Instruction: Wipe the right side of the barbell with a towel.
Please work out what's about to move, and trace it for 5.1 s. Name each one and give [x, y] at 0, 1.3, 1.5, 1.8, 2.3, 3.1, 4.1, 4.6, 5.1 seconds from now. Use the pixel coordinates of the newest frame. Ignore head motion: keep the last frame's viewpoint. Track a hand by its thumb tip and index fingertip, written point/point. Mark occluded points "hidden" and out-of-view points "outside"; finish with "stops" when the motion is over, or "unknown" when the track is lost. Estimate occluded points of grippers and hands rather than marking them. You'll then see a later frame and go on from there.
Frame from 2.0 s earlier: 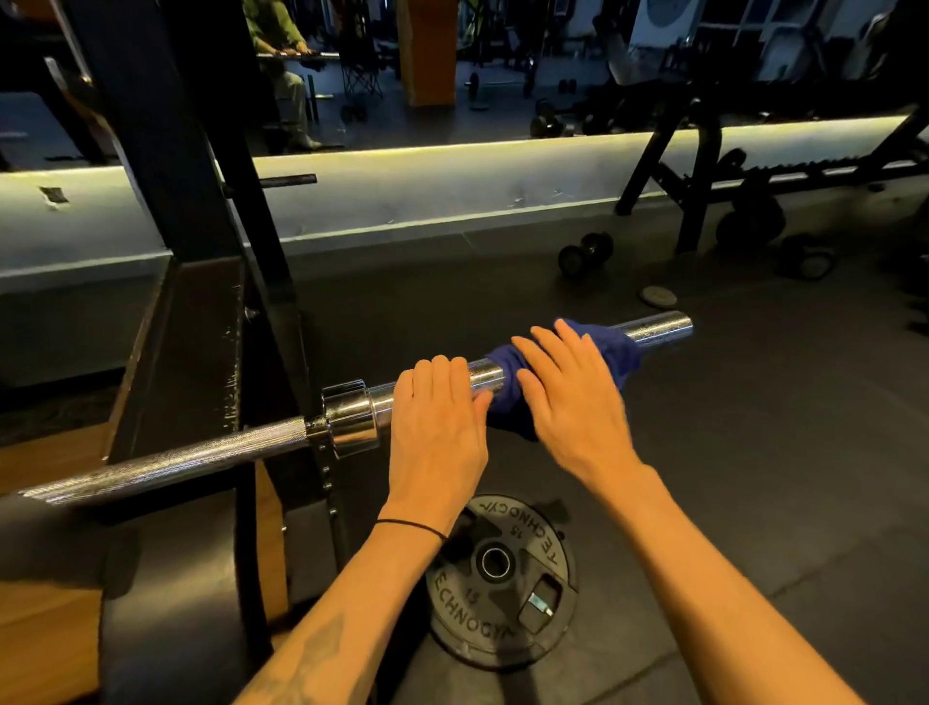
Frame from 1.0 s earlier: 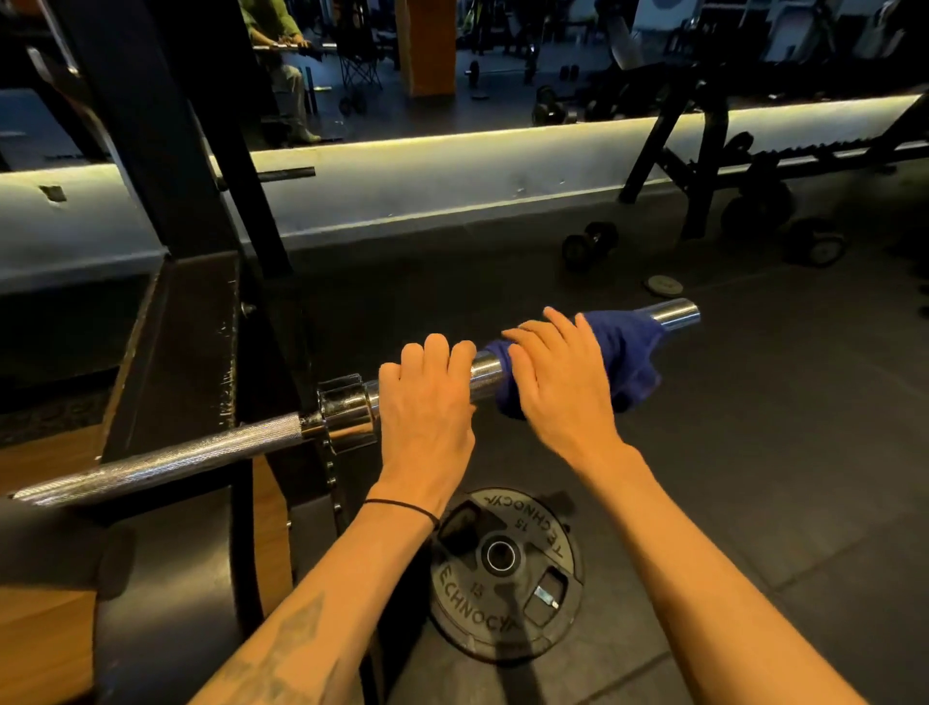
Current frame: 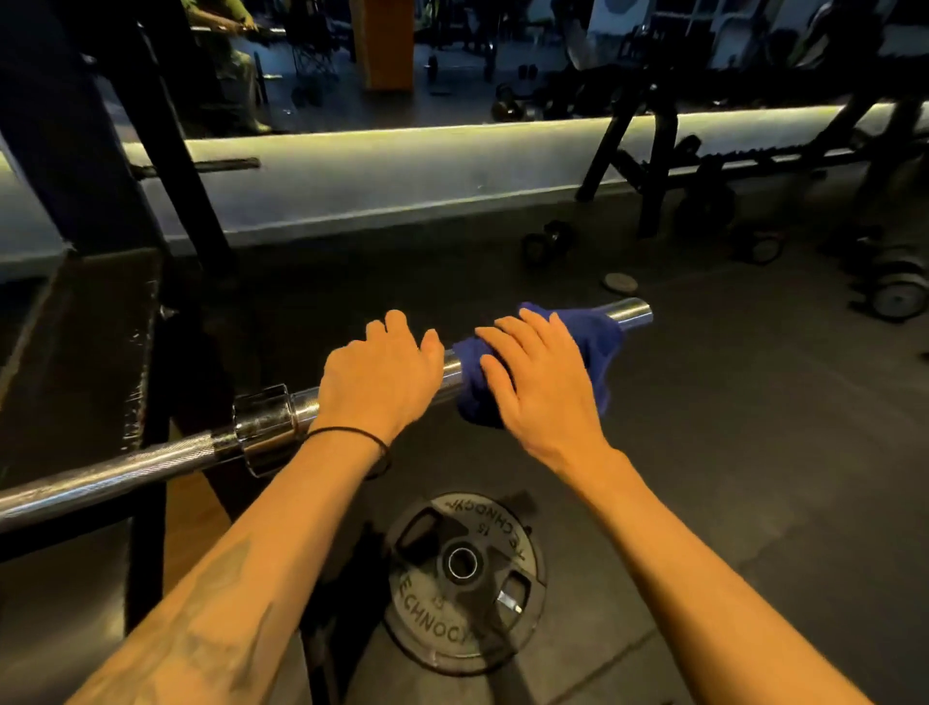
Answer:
blue towel: [559, 356] [627, 341] [573, 346] [618, 340] [602, 340] [592, 342] [582, 351] [599, 346] [577, 353]
chrome barbell: [312, 411] [324, 417] [327, 415] [327, 415] [324, 410] [320, 418] [335, 413] stops
left hand: [427, 334]/[393, 324] [440, 407]/[412, 355] [440, 410]/[412, 357] [440, 409]/[412, 357] [446, 355]/[420, 368] [479, 345]/[437, 375] [453, 405]/[435, 359] [463, 327]/[437, 351] [473, 335]/[469, 316]
right hand: [488, 355]/[488, 335] [559, 319]/[562, 312] [500, 362]/[499, 329] [537, 327]/[543, 319] [527, 332]/[524, 321] [506, 352]/[502, 325] [501, 351]/[496, 333] [530, 332]/[523, 328] [562, 334]/[561, 308]

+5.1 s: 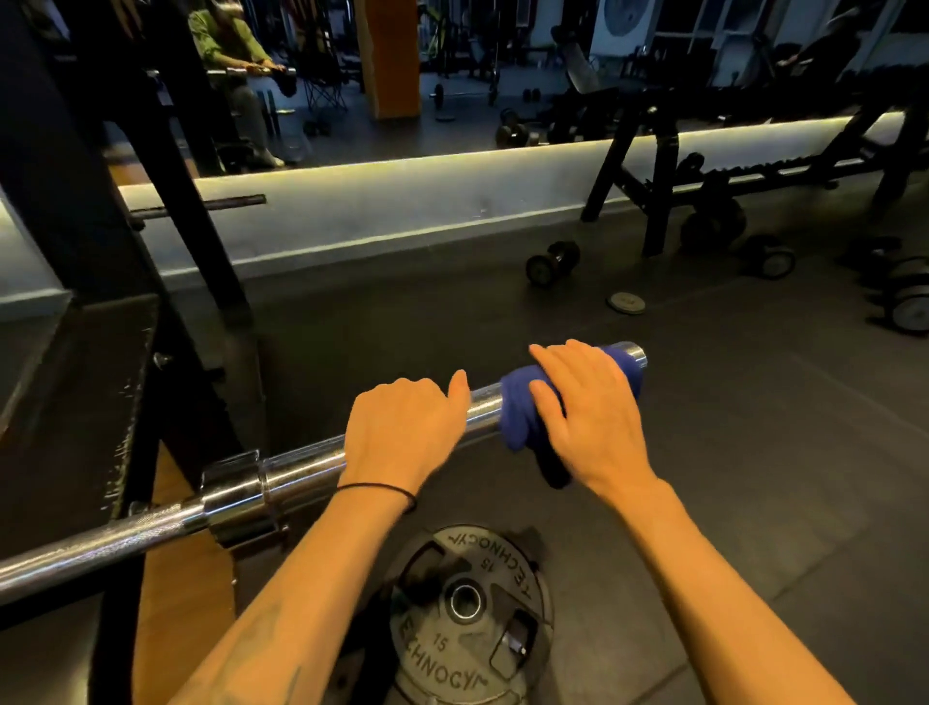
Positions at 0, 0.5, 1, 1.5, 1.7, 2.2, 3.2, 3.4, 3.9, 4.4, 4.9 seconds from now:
blue towel: [559, 400] [545, 413] [586, 396] [596, 382] [526, 420] [574, 402] [588, 384] [546, 409] [498, 420] [423, 453] [558, 393]
chrome barbell: [308, 472] [308, 475] [308, 474] [306, 477] [308, 476] [311, 475] [308, 474] [304, 477] [257, 479] [235, 486] [229, 499]
left hand: [449, 385]/[448, 363] [476, 414]/[436, 424] [476, 436]/[433, 401] [475, 441]/[435, 408] [451, 447]/[432, 419] [472, 443]/[441, 408] [457, 453]/[441, 401] [442, 451]/[443, 418] [404, 412]/[388, 394] [245, 433]/[250, 477] [260, 469]/[259, 445]
right hand: [541, 381]/[542, 352] [544, 381]/[548, 346] [600, 347]/[606, 337] [567, 353]/[567, 358] [497, 400]/[496, 361] [562, 361]/[565, 345] [567, 359]/[578, 349] [480, 407]/[480, 371] [466, 388]/[468, 393] [415, 422]/[433, 399] [491, 402]/[497, 404]

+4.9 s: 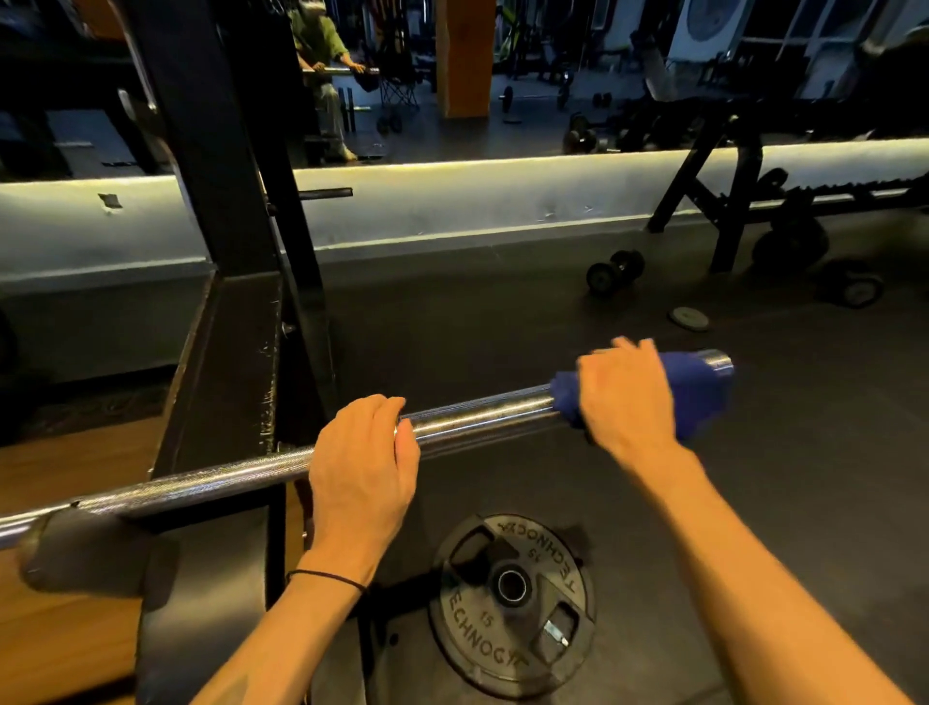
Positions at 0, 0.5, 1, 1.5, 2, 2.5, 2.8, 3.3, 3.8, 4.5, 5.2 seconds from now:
blue towel: [653, 390] [603, 419] [523, 422] [650, 402] [533, 423] [652, 410] [599, 397] [577, 407] [645, 390] [493, 427] [442, 419]
chrome barbell: [374, 443] [371, 439] [373, 440] [374, 447] [370, 446] [373, 444] [377, 445] [371, 441] [371, 445] [375, 447] [348, 453]
left hand: [403, 422]/[395, 404] [397, 429]/[397, 399] [381, 373]/[388, 371] [369, 439]/[370, 431] [399, 419]/[387, 385] [420, 468]/[396, 406] [420, 485]/[393, 394] [395, 430]/[391, 389] [396, 446]/[384, 414] [405, 476]/[381, 401] [379, 488]/[332, 441]
right hand: [586, 392]/[593, 395] [610, 368]/[620, 392] [409, 417]/[421, 418] [651, 364]/[662, 377] [427, 413]/[432, 396] [645, 357]/[649, 371] [544, 403]/[550, 389] [557, 381]/[567, 380] [630, 371]/[640, 385] [457, 424]/[469, 397] [366, 418]/[363, 411]

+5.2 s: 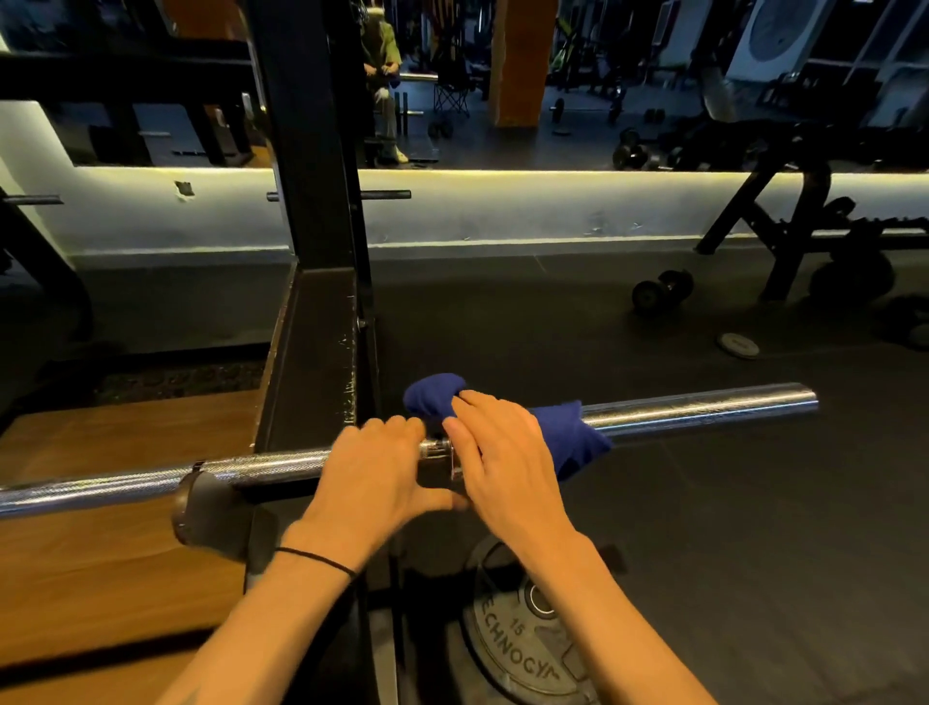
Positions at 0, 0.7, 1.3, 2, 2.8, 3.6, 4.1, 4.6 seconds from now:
blue towel: [530, 426] [514, 448] [456, 436] [467, 427] [477, 462] [480, 449] [315, 446] [325, 475]
chrome barbell: [433, 449] [401, 453] [391, 455] [394, 454] [388, 458] [316, 466] [293, 450] [255, 466]
left hand: [462, 485]/[416, 436] [400, 474]/[378, 456] [399, 460]/[383, 442] [403, 458]/[383, 436] [389, 484]/[374, 461] [345, 532]/[355, 467] [137, 430]/[136, 462] [145, 482]/[128, 476]
right hand: [459, 417]/[452, 411] [417, 401]/[433, 425] [440, 460]/[436, 420] [435, 426]/[443, 423] [432, 401]/[448, 424] [393, 464]/[392, 432] [250, 459]/[253, 429] [234, 469]/[245, 437]

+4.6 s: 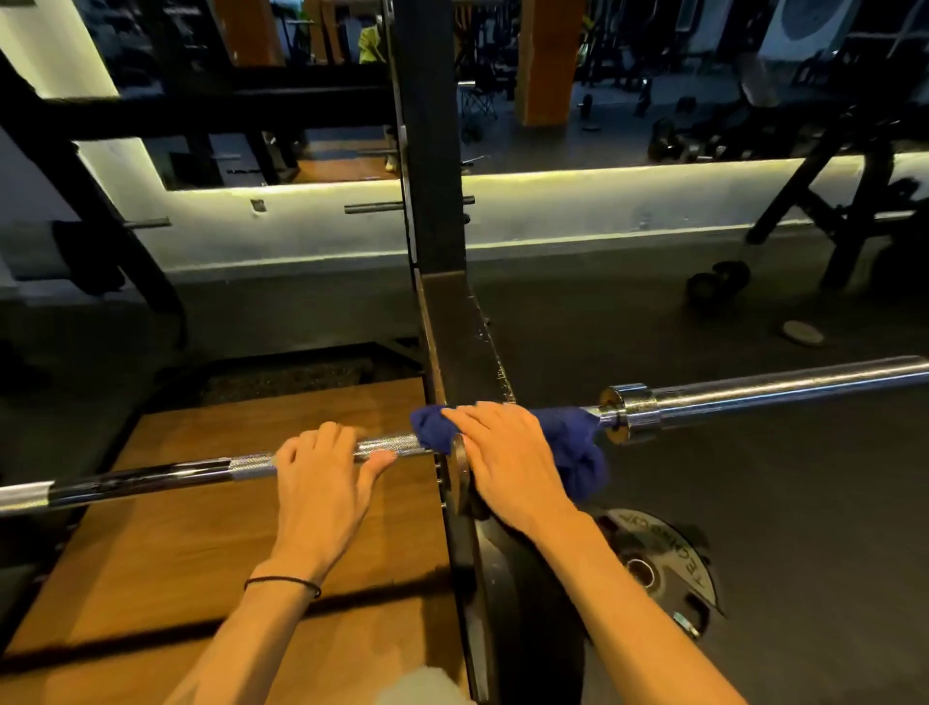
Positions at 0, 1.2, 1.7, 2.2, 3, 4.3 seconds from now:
blue towel: [530, 440] [559, 432] [563, 429] [559, 424] [534, 426] [533, 439]
chrome barbell: [464, 436] [450, 443] [456, 442] [454, 443] [457, 442] [441, 444]
left hand: [393, 447]/[364, 445] [392, 451]/[358, 453] [391, 458]/[359, 453] [387, 417]/[355, 449] [376, 416]/[362, 467] [390, 416]/[368, 457]
right hand: [463, 435]/[453, 412] [563, 419]/[564, 418] [529, 425]/[529, 426] [534, 429]/[541, 430] [537, 423]/[539, 415] [470, 431]/[460, 403]

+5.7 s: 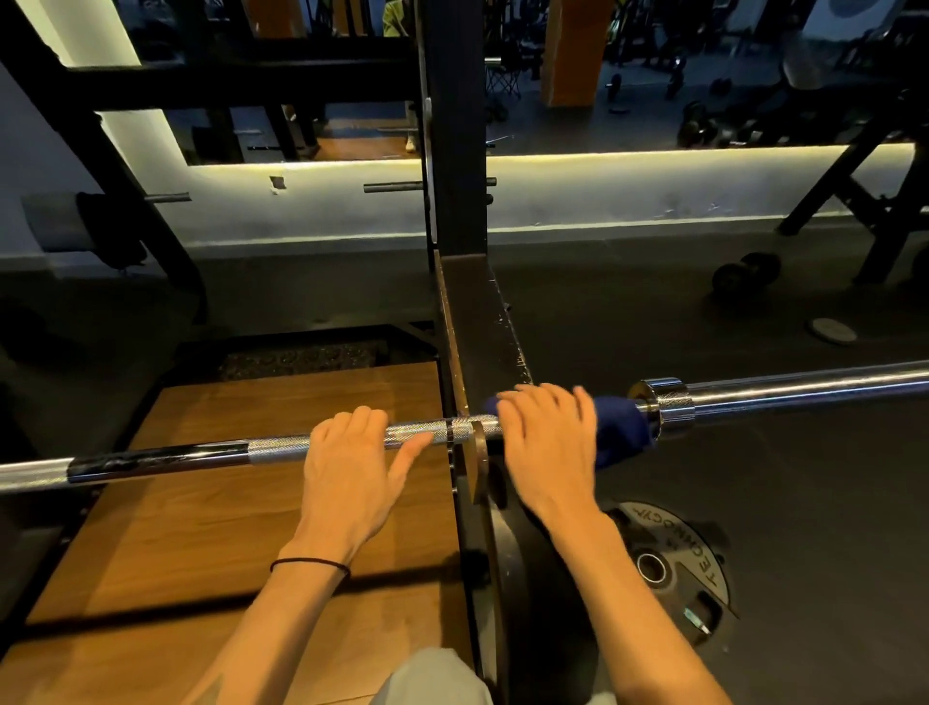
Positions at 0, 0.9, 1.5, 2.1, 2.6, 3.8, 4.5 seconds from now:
blue towel: [588, 426] [589, 417] [553, 429] [530, 415] [545, 414] [525, 424] [577, 416]
chrome barbell: [464, 429] [471, 428] [462, 429] [440, 433] [415, 435] [407, 434] [416, 433]
left hand: [424, 428]/[392, 435] [401, 425]/[392, 418] [388, 395]/[365, 421] [393, 404]/[360, 454] [388, 412]/[361, 446] [394, 430]/[380, 417] [388, 439]/[381, 418]
right hand: [511, 401]/[500, 402] [555, 402]/[545, 403] [496, 422]/[489, 401] [521, 422]/[516, 395] [546, 415]/[546, 389] [493, 431]/[486, 394] [583, 401]/[589, 390]

